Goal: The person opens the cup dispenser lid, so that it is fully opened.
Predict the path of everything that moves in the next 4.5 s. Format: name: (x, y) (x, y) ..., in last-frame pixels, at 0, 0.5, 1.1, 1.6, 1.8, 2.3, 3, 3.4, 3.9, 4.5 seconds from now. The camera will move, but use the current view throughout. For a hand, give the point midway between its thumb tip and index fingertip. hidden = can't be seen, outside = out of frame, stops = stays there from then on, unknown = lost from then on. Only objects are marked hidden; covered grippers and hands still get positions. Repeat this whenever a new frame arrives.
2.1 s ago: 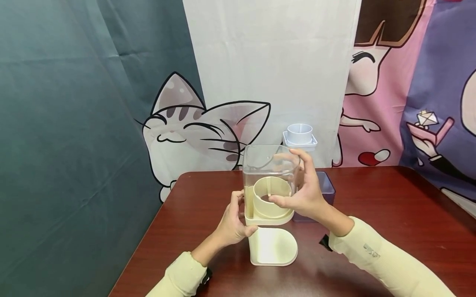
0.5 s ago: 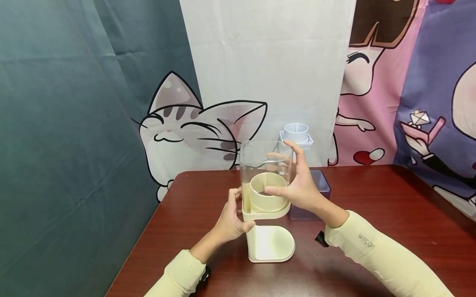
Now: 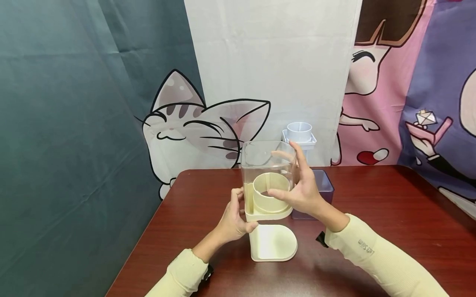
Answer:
clear plastic dispenser lid: (269, 173) (269, 173) (273, 176) (272, 176) (271, 177) (271, 177) (271, 177) (271, 175) (280, 168) (305, 160)
right hand: (279, 165) (280, 164) (285, 168) (279, 171) (279, 172) (279, 172) (279, 171) (279, 167) (290, 156) (320, 151)

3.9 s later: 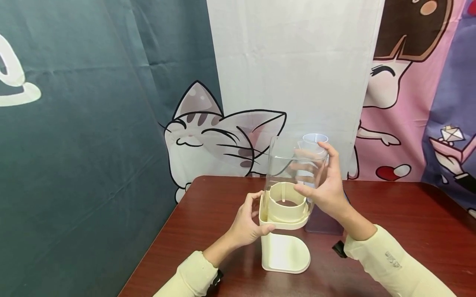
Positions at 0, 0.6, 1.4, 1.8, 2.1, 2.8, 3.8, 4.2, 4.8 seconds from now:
clear plastic dispenser lid: (295, 174) (320, 167) (332, 198) (325, 206) (322, 211) (310, 226) (284, 230) (280, 225) (275, 220)
cream cup dispenser base: (282, 227) (278, 227) (271, 222) (270, 218) (271, 216) (271, 211) (272, 191) (271, 185) (272, 175)
left hand: (269, 211) (265, 207) (253, 198) (249, 193) (251, 191) (261, 191) (263, 173) (263, 168) (264, 158)
right hand: (305, 164) (335, 159) (350, 189) (341, 198) (337, 202) (322, 222) (287, 224) (284, 217) (275, 211)

